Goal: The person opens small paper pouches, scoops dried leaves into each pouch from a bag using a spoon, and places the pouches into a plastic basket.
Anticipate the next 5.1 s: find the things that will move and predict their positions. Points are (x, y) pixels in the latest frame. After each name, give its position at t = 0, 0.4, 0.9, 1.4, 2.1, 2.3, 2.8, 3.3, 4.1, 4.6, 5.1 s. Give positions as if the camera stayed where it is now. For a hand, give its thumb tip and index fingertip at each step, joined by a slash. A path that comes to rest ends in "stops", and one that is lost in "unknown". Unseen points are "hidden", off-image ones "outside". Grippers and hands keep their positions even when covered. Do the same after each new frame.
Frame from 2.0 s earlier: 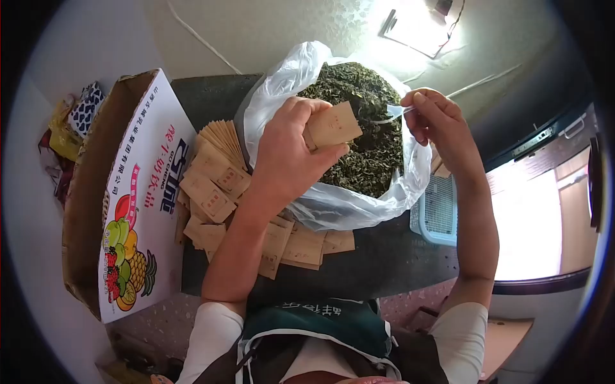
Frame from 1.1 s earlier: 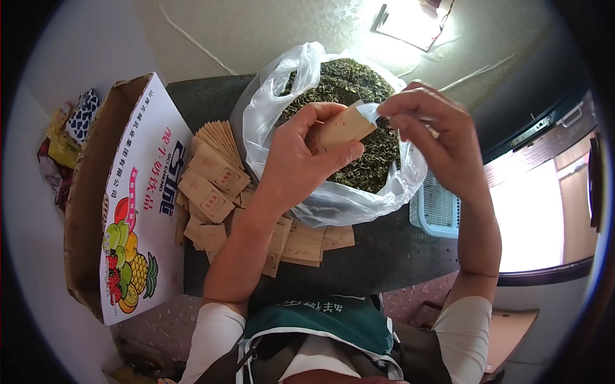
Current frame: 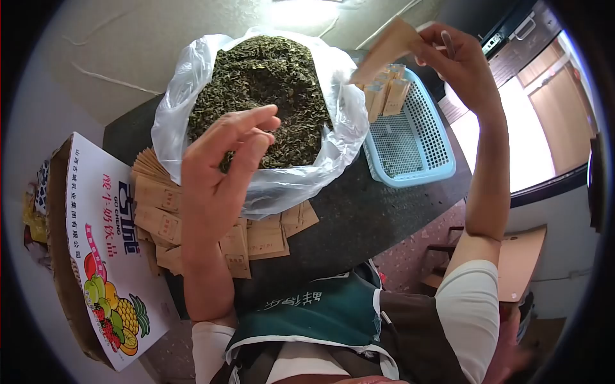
brown paper pouch: (384, 52) (396, 101) (394, 109) (393, 116) (399, 113) (399, 113) (399, 113) (399, 113) (399, 113) (397, 109) (396, 102)
left hand: (261, 137)/(272, 112) (234, 146)/(240, 113) (222, 153)/(224, 114) (233, 173)/(228, 129) (244, 172)/(239, 132) (241, 171)/(239, 132) (241, 176)/(237, 133) (260, 182)/(253, 136) (285, 187)/(280, 145) (296, 189)/(291, 147) (292, 186)/(290, 145)
right hand: (415, 48)/(410, 47) (407, 97)/(408, 97) (402, 96)/(401, 86) (402, 107)/(401, 92) (397, 91)/(403, 79) (397, 89)/(402, 76) (402, 92)/(408, 70) (411, 88)/(413, 72) (400, 94)/(401, 90) (404, 91)/(402, 87) (405, 85)/(403, 77)

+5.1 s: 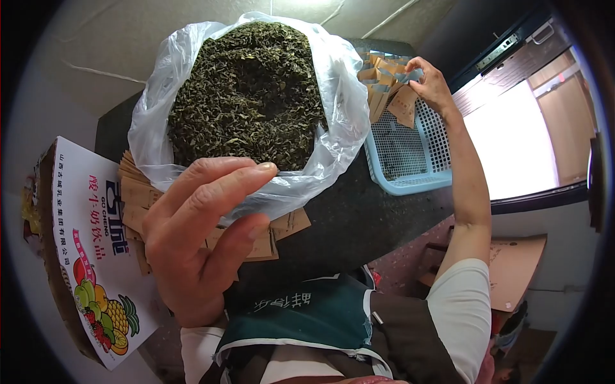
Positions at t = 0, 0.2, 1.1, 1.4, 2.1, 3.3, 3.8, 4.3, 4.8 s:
clear plastic spoon: hidden hidden hidden hidden hidden hidden hidden (368, 201) (350, 201)
brown paper pouch: (403, 106) (404, 114) (404, 114) (404, 114) (404, 114) (387, 86) hidden hidden hidden
left hand: (262, 218)/(261, 167) (261, 222)/(258, 169) (273, 214)/(268, 168) (259, 216)/(255, 165) (264, 216)/(262, 169) (248, 218)/(243, 168) (101, 260)/(94, 221) (190, 272)/(157, 272) (190, 281)/(149, 267)
right hand: (413, 81)/(412, 72) (419, 82)/(420, 73) (410, 91)/(404, 74) (404, 82)/(394, 65) (401, 140)/(408, 115) (400, 88)/(407, 64) (471, 84)/(452, 80) (395, 156)/(366, 170) (398, 183)/(370, 193)

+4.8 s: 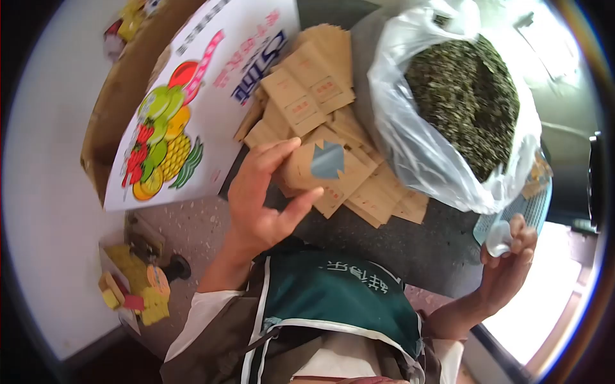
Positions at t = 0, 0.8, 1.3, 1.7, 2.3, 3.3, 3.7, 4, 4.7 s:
clear plastic spoon: (501, 239) (534, 150) (531, 117) (528, 111) (524, 103) (517, 96) (518, 105) (531, 89) (581, 152)
brown paper pouch: (312, 165) (490, 126) (481, 89) (470, 76) (481, 91) (470, 73) (483, 94) (483, 86) (521, 93)
left hand: (315, 189)/(293, 141) (493, 161)/(502, 101) (481, 107)/(484, 68) (472, 98)/(472, 52) (479, 109)/(480, 65) (473, 98)/(469, 51) (480, 117)/(484, 72) (484, 111)/(482, 63) (514, 83)/(518, 107)
right hand: (537, 253)/(514, 244) (551, 133)/(531, 146) (555, 122)/(546, 128) (500, 79)/(487, 87) (544, 95)/(529, 104) (534, 89)/(520, 96) (537, 94)/(524, 104) (551, 113)/(545, 99) (563, 133)/(557, 109)

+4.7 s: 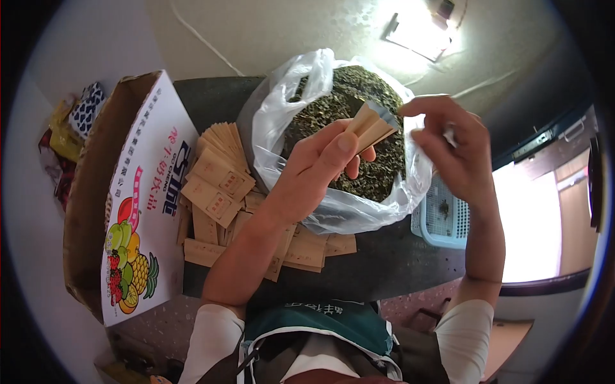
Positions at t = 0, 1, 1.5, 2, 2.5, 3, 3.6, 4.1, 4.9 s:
clear plastic spoon: (449, 132) hidden hidden hidden (403, 252) (405, 254) (403, 264) (412, 251) (355, 242)
brown paper pouch: (367, 128) (446, 169) (445, 169) hidden hidden hidden hidden hidden hidden
brown paper pouch: (204, 252) hidden hidden hidden (208, 254) (198, 251) (207, 280) (217, 287) (291, 250)
left hand: (349, 132)/(373, 136) (365, 163)/(365, 129) (364, 166)/(364, 131) (248, 216)/(243, 195) (205, 269)/(191, 260) (221, 257)/(207, 246) (217, 285)/(199, 282) (228, 297)/(209, 287) (264, 254)/(264, 240)
right hand: (423, 130)/(408, 116) (457, 164)/(456, 164) (460, 168)/(460, 159) (486, 213)/(469, 213) (434, 213)/(410, 209) (429, 217)/(406, 216) (427, 225)/(402, 230) (439, 216)/(424, 226) (415, 223)/(393, 222)

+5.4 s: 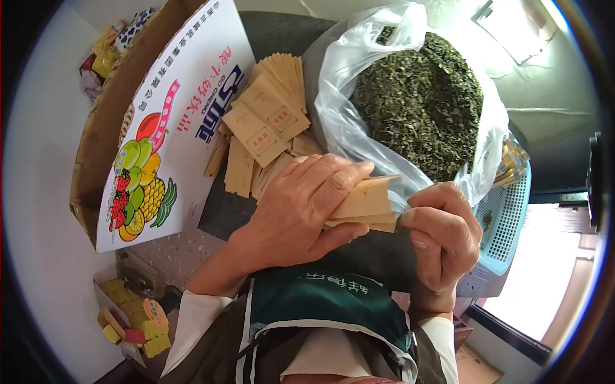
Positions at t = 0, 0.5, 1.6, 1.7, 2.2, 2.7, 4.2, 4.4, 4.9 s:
clear plastic spoon: (400, 213) (454, 223) (495, 111) (500, 115) (521, 135) (447, 96) (492, 96) stops
brown paper pouch: (363, 204) (406, 220) (451, 106) (446, 107) (439, 100) (427, 87) (432, 95) (428, 86) (424, 92)
left hand: (359, 222)/(364, 169) (408, 253)/(408, 197) (459, 137)/(441, 84) (459, 140)/(439, 85) (448, 131)/(436, 80) (440, 120)/(431, 70) (444, 125)/(435, 79) (444, 119)/(432, 68) (436, 121)/(428, 73)
right hand: (395, 229)/(407, 213) (481, 199)/(466, 211) (515, 80)/(504, 106) (503, 88)/(494, 110) (540, 125)/(534, 141) (454, 99)/(446, 107) (520, 104)/(510, 100) (460, 93)/(454, 94) (513, 89)/(498, 92)

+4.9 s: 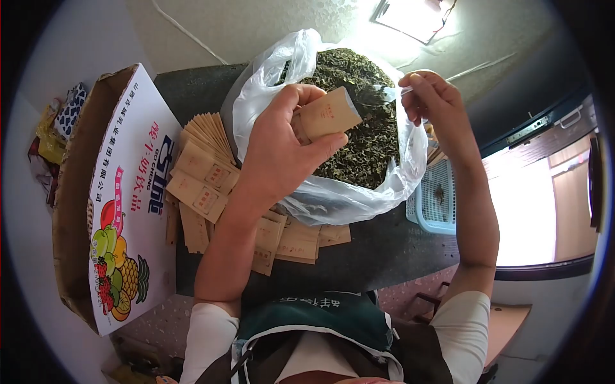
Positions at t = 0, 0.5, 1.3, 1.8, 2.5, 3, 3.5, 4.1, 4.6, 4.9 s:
clear plastic spoon: (394, 92) (371, 106) (455, 137) hidden hidden hidden hidden (386, 249) (366, 240) (346, 243)
brown paper pouch: (327, 115) (338, 118) (388, 116) (433, 141) (452, 153) (451, 154) hidden hidden hidden hidden
brown paper pouch: (267, 246) (267, 246) (267, 246) (267, 246) (267, 246) (267, 246) (267, 246) (265, 242) (274, 256) (288, 266)
left hand: (343, 138)/(325, 98) (353, 142)/(338, 103) (346, 147)/(352, 106) unknown
right hand: (413, 77)/(400, 85) (395, 108)/(382, 102) (421, 135)/(424, 120) unknown

